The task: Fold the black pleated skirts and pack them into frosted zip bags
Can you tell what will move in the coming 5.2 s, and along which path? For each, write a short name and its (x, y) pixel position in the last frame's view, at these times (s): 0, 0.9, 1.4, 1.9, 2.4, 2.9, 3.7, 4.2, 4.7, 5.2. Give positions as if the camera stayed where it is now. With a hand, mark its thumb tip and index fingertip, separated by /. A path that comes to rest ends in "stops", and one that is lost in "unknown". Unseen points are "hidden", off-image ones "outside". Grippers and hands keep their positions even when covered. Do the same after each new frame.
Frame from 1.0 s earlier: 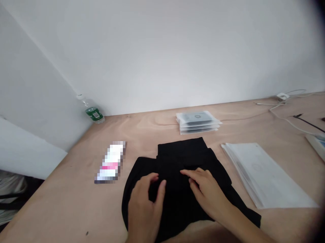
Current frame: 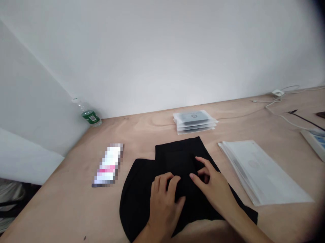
black pleated skirt: (182, 171) (181, 166) (181, 164) (181, 164) (186, 171) (196, 180) (183, 172) (176, 169) (172, 173) (173, 172)
frosted zip bag with logo: (259, 171) (263, 170) (233, 156) (173, 159) (158, 148) (157, 148) (176, 152) (173, 166) (170, 171) (170, 171)
left hand: (175, 193)/(182, 180) (188, 188)/(197, 175) (192, 199)/(201, 182) (163, 180)/(169, 169) (150, 174)/(156, 157) (155, 169)/(160, 152) (178, 181)/(193, 160) (169, 199)/(182, 184) (169, 191)/(174, 189) (165, 197)/(169, 199)
right hand: (194, 173)/(195, 159) (230, 168)/(231, 160) (226, 175)/(221, 159) (201, 189)/(183, 183) (185, 165)/(191, 158) (200, 170)/(195, 166) unknown

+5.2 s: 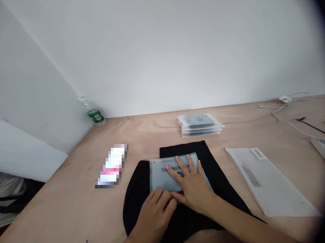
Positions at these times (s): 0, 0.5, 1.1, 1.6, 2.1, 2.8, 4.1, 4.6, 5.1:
black pleated skirt: (179, 175) (181, 178) (177, 179) (179, 181) (178, 181) (207, 122) (202, 118) stops
black pleated skirt: (183, 216) (183, 216) (183, 216) (183, 216) (183, 216) (183, 216) (188, 191) (187, 195) (182, 194)
frosted zip bag with logo: (179, 175) (180, 178) (177, 179) (179, 181) (178, 181) (203, 120) stops
left hand: (172, 203)/(175, 204) (144, 208)/(153, 206) (142, 201)/(149, 203) (190, 209)/(178, 169) (181, 191)/(169, 163) (150, 166)/(154, 159) (161, 155)/(161, 152) (157, 185)/(164, 183) (143, 221)/(145, 224)
right hand: (170, 195)/(167, 167) (157, 212)/(155, 208) (203, 199)/(198, 202) (188, 191)/(183, 168) (179, 190)/(177, 164) (223, 110)/(225, 108) (215, 151)/(216, 149) (232, 175)/(220, 172) (244, 203)/(239, 205)

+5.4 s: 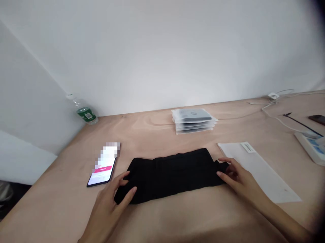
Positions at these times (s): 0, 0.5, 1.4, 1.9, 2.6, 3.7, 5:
black pleated skirt: (174, 175) (170, 176) (185, 168) (170, 175) (179, 173) (186, 191) (183, 168)
frosted zip bag with white label: (256, 170) (256, 170) (256, 170) (256, 170) (256, 170) (185, 159) (159, 149)
left hand: (133, 184)/(128, 170) (117, 194)/(110, 190) (166, 187)/(160, 179) (149, 177)/(128, 166) (179, 195)/(186, 190) (179, 178)/(180, 165) (157, 172)/(166, 153)
right hand: (219, 170)/(218, 159) (199, 183)/(193, 176) (188, 182)/(173, 173) (197, 186)/(184, 182) (195, 173)/(193, 160) (194, 175)/(177, 167) (188, 155)/(186, 152)

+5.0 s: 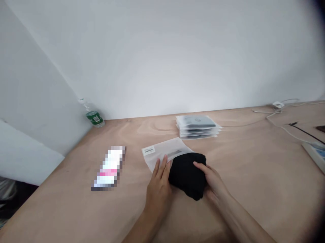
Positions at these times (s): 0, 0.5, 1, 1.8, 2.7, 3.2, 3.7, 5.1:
black pleated skirt: (188, 175) (183, 167) (176, 172) (173, 173) (173, 181) (177, 175) (173, 183) (168, 183)
frosted zip bag with white label: (167, 155) (174, 161) (176, 173) (173, 175) (174, 181) (178, 177) (173, 186) (169, 185)
left hand: (162, 178)/(172, 160) (176, 185)/(186, 164) (166, 204)/(181, 188) (180, 186)/(182, 181) (159, 211)/(164, 205) (150, 212)/(156, 212) (139, 217)/(143, 208) (153, 179)/(152, 163)
right hand: (193, 162)/(191, 159) (185, 164)/(180, 161) (187, 169)/(172, 174) (176, 170)/(169, 160) (173, 193)/(167, 170) (160, 213)/(158, 213) (210, 203)/(203, 198) (170, 207)/(160, 178)

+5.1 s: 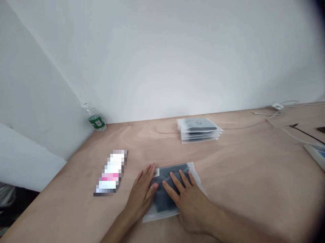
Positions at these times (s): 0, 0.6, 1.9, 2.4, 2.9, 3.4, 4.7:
black pleated skirt: (172, 188) (195, 123) (198, 122) (198, 122) (199, 122) (183, 149) (185, 216)
frosted zip bag with white label: (173, 190) (196, 123) (198, 123) (198, 123) (199, 123) (183, 153) (183, 214)
left hand: (156, 183)/(155, 167) (150, 178)/(150, 164) (174, 202)/(173, 177) (171, 200)/(174, 177) (170, 198)/(174, 179) (151, 169)/(156, 165) (146, 197)/(141, 212)
right hand: (174, 212)/(163, 183) (207, 128)/(191, 120) (179, 192)/(169, 180) (179, 182)/(174, 177) (205, 130)/(203, 131) (197, 146)/(196, 145) (205, 168)/(209, 175)

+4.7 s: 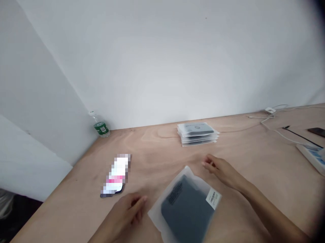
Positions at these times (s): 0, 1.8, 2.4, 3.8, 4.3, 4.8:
black pleated skirt: (187, 211) (177, 190) (178, 191) (178, 201) (179, 203) (182, 211)
frosted zip bag with white label: (185, 209) (236, 179) (239, 178) stops
left hand: (151, 195)/(146, 209) (157, 201)/(168, 201) (170, 223)/(170, 210) (140, 216)/(143, 201) (151, 207)/(159, 210) (155, 187)/(159, 171)
right hand: (204, 167)/(208, 173) (226, 188)/(221, 171) (218, 191)/(212, 175) (233, 230)/(224, 223) (227, 202)/(225, 201) (235, 219)/(229, 211)

